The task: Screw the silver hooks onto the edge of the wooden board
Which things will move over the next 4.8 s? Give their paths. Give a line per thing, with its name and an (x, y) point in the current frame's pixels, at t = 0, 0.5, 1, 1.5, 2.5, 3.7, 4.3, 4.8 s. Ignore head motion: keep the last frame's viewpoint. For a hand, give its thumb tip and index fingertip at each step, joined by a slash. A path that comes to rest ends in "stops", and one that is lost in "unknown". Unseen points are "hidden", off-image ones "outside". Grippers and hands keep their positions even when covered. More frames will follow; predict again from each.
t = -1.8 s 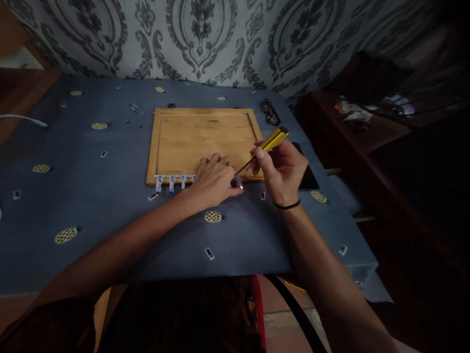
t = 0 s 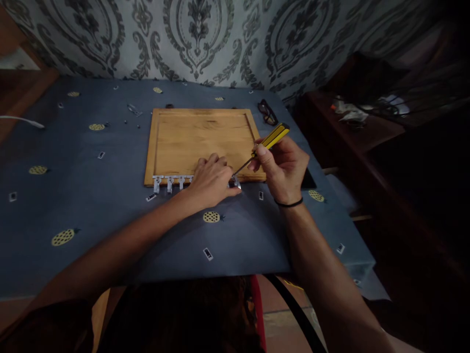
right hand: (255, 147)/(256, 146) (244, 156)/(257, 152) (244, 157)/(250, 154) (245, 157)/(248, 155) (252, 147)/(258, 153) (242, 152)/(254, 153) (250, 148)/(260, 155) (256, 147)/(259, 155)

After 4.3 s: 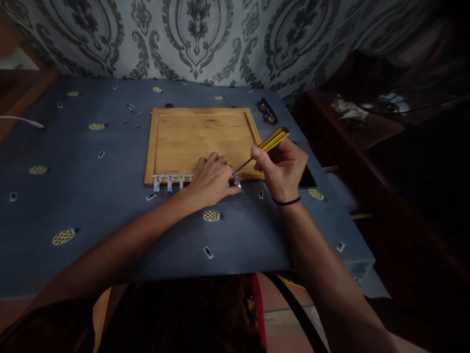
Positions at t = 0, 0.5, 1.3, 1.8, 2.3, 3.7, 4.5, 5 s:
right hand: (250, 146)/(260, 153) (256, 145)/(259, 154) (249, 149)/(259, 156) (239, 160)/(251, 159) (251, 152)/(256, 158) (245, 156)/(248, 155) (246, 153)/(248, 160) (254, 148)/(252, 159)

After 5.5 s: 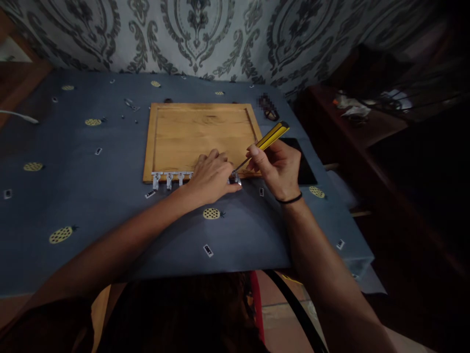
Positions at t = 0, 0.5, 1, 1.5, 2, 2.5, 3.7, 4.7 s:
left hand: (239, 186)/(227, 176) (239, 186)/(228, 175) (239, 186)/(228, 175) (240, 186)/(230, 175) (253, 139)/(248, 128) (298, 86)/(300, 113) (295, 102)/(301, 124) (297, 101)/(298, 126)
right hand: (248, 148)/(250, 157) (246, 147)/(246, 153) (244, 147)/(244, 148) (243, 146)/(242, 143) (243, 146)/(240, 143) (241, 147)/(237, 146) (231, 179)/(241, 181) (235, 174)/(241, 189)

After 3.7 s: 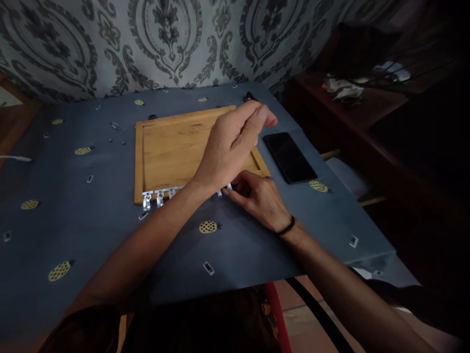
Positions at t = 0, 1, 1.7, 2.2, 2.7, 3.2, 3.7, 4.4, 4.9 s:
yellow and black screwdriver: hidden hidden hidden (230, 154) (234, 156) (236, 155) (229, 128) (233, 143) (234, 145)
left hand: (265, 108)/(274, 131) (266, 107)/(271, 133) (279, 109)/(281, 133) (258, 94)/(265, 113) (281, 74)/(276, 123) (274, 97)/(263, 129) (247, 123)/(242, 117) (244, 136)/(250, 128) (242, 138)/(250, 131)

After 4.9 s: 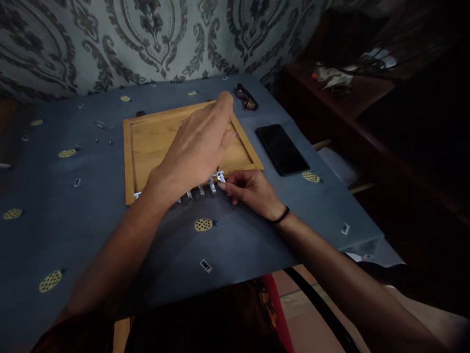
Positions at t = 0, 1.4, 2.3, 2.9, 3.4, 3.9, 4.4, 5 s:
yellow and black screwdriver: (224, 139) (227, 147) (225, 147) (222, 147) (222, 149) (225, 150) (232, 134) (230, 151)
left hand: (232, 132)/(241, 124) (227, 140)/(232, 143) (230, 139)/(233, 142) (226, 139)/(226, 136) (224, 143)/(224, 139) (238, 141)/(234, 142) (259, 107)/(248, 132) (260, 111)/(258, 124)

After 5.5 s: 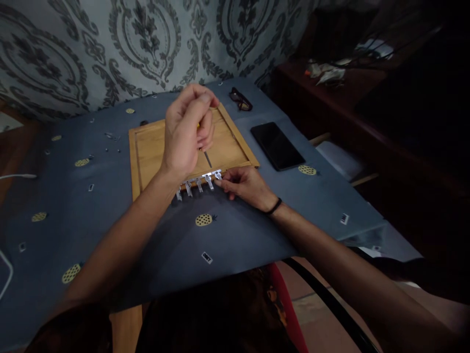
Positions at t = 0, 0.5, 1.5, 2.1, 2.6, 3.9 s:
yellow and black screwdriver: (201, 135) (210, 149) (213, 153) (218, 152) hidden hidden
left hand: (212, 88)/(212, 109) (224, 107)/(222, 123) (227, 110)/(226, 124) (239, 112)/(237, 123) (256, 113)/(249, 130) (196, 121)/(191, 146)

